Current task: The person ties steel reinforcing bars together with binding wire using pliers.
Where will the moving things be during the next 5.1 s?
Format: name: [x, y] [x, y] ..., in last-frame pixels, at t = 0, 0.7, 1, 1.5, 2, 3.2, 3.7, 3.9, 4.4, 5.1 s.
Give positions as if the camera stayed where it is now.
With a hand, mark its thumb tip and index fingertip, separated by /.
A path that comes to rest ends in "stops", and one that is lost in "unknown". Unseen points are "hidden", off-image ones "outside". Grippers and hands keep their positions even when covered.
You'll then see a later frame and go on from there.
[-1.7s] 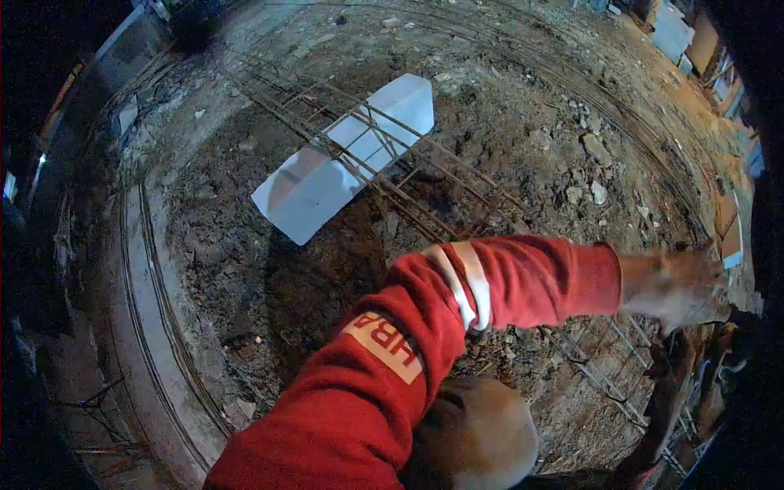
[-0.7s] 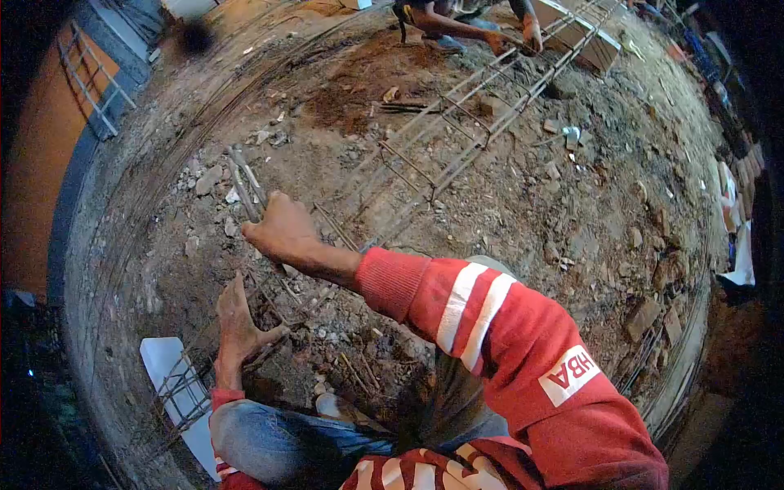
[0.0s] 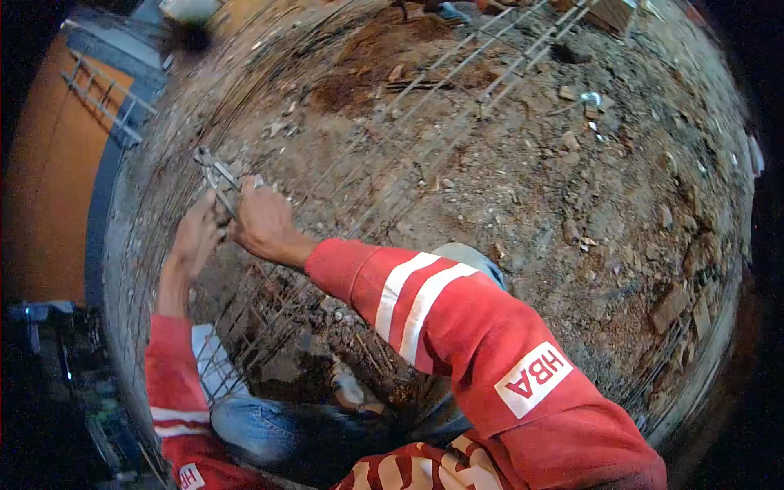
long-handled steel pliers: [220, 181] [208, 223] [242, 225] [296, 244] [283, 241] stops
left hand: [216, 202]/[226, 202] [188, 171]/[195, 166] [228, 186]/[238, 167] [264, 206]/[261, 214] [234, 184]/[232, 189] outside [332, 61]/[333, 80] [353, 115]/[351, 132] [366, 128]/[373, 144] [366, 133]/[364, 141]
right hand: [240, 220]/[253, 192] [221, 176]/[234, 189] [287, 110]/[297, 112] [272, 128]/[283, 128] [244, 148]/[255, 147] outside [384, 122]/[390, 111] [382, 136]/[383, 129] [386, 143]/[385, 137] [383, 146]/[385, 142]

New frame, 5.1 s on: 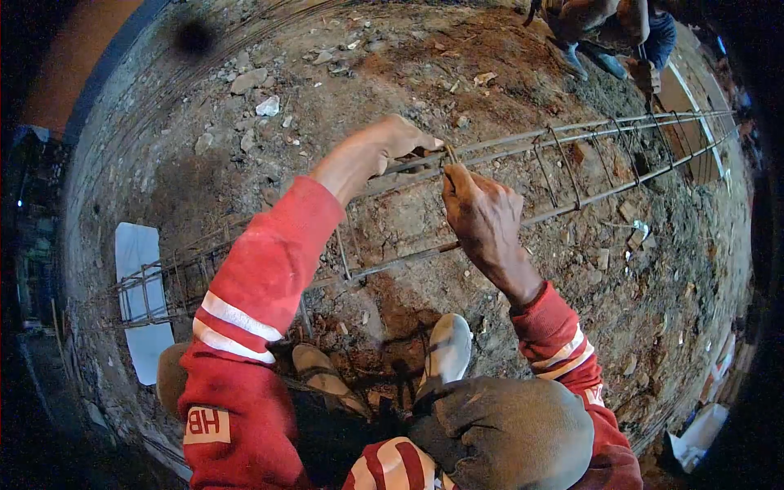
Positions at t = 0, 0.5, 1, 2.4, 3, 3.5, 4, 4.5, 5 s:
thin binding wire: [448, 154] [453, 132] [456, 136] [447, 150] [452, 153] [435, 117] [432, 129] hidden hidden
left hand: [437, 143]/[426, 148] [446, 134]/[446, 132] [442, 142]/[450, 129] [443, 147]/[448, 140] [445, 146]/[449, 141] [455, 143]/[411, 118] [446, 138]/[440, 138] [430, 134]/[444, 129] [434, 119]/[426, 118]
right hand: [456, 185]/[461, 183] [467, 129]/[472, 122] [474, 141]/[481, 134] [487, 193]/[489, 181] [494, 190]/[498, 182] [440, 87]/[444, 73] [393, 95]/[380, 84] [391, 195]/[390, 187] [308, 243]/[317, 210]

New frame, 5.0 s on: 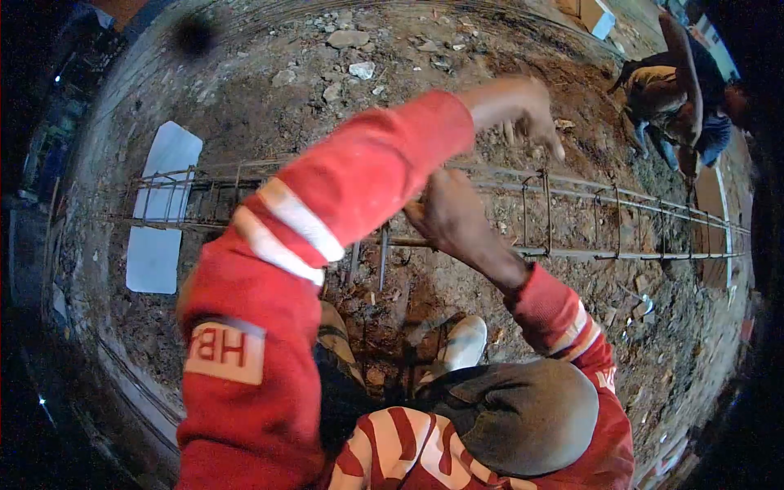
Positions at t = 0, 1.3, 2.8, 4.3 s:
long-handled steel pliers: [371, 251] [629, 127] [580, 128] [567, 152]
left hand: [553, 146]/[542, 142] [603, 144]/[568, 140] [546, 196]/[533, 194] [547, 206]/[530, 196]
right hand: [407, 203]/[423, 177] [633, 120]/[619, 122] [581, 141]/[552, 125] [579, 133]/[559, 123]

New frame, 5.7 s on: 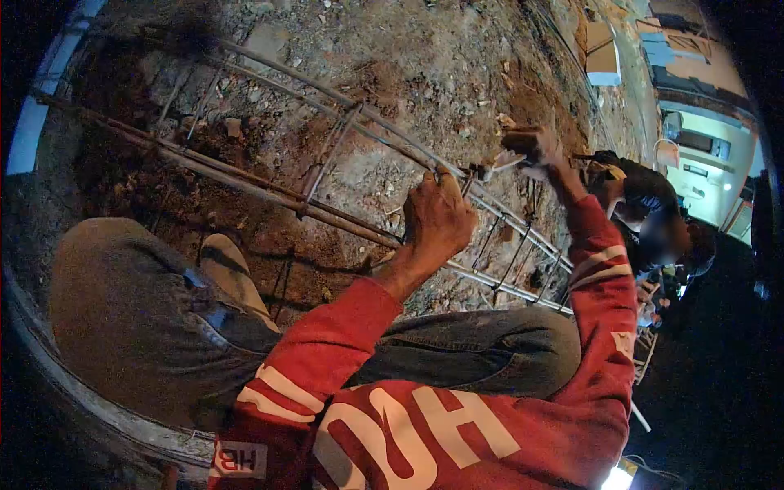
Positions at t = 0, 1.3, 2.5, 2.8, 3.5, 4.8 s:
long-handled steel pliers: [506, 163] [521, 158] [511, 119] [545, 137] [564, 144] [573, 130]
left hand: [458, 205]/[445, 194] [488, 214]/[472, 192] [557, 170]/[544, 156] [548, 166]/[532, 132] [543, 167]/[542, 138] [611, 159]/[585, 146]
right hand: [514, 162]/[503, 138] [571, 162]/[567, 135] [580, 146]/[571, 131] [560, 143]/[566, 127] [576, 164]/[578, 116] [593, 167]/[620, 137]

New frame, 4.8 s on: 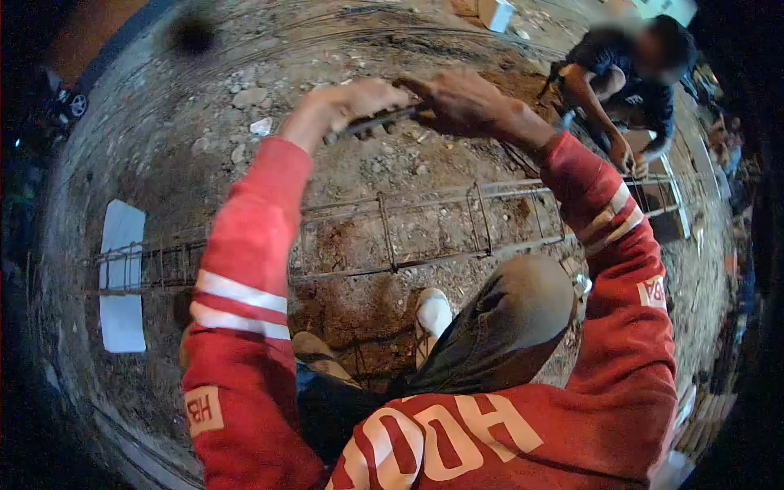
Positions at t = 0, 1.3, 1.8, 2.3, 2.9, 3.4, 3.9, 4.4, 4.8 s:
long-handled steel pliers: [377, 121] hidden outside outside [430, 9] [461, 26] [461, 122] [472, 113] [464, 111]
left hand: [408, 103]/[403, 115] outside outside outside [291, 29]/[305, 21] [440, 202]/[425, 176] [428, 272]/[430, 188] [423, 272]/[439, 187] [420, 275]/[435, 190]
right hand: [427, 116]/[411, 80] outside outside outside [441, 40]/[434, 41] [461, 31]/[466, 24] [475, 105]/[474, 107] [472, 104]/[474, 100] [461, 97]/[464, 95]

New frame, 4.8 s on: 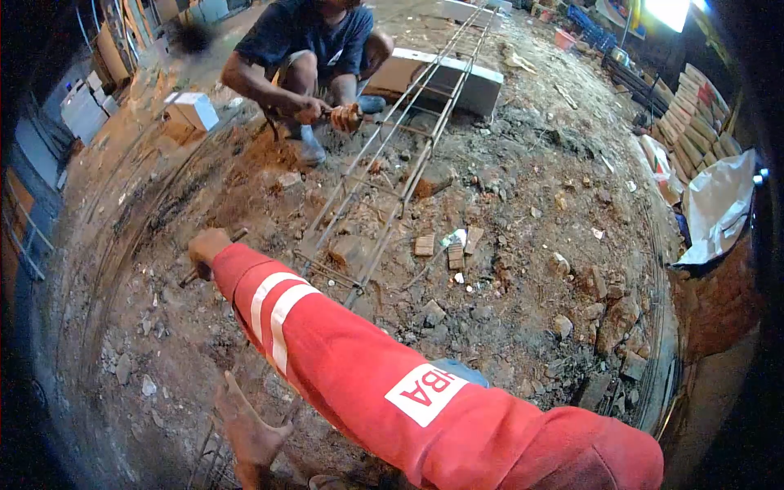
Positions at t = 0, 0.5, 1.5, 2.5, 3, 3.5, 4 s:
long-handled steel pliers: [208, 260] [146, 303] outside hidden hidden hidden outside
left hand: [290, 429]/[223, 375] [287, 432]/[232, 396] unknown
right hand: [194, 256]/[196, 248] [168, 305]/[156, 286] unknown

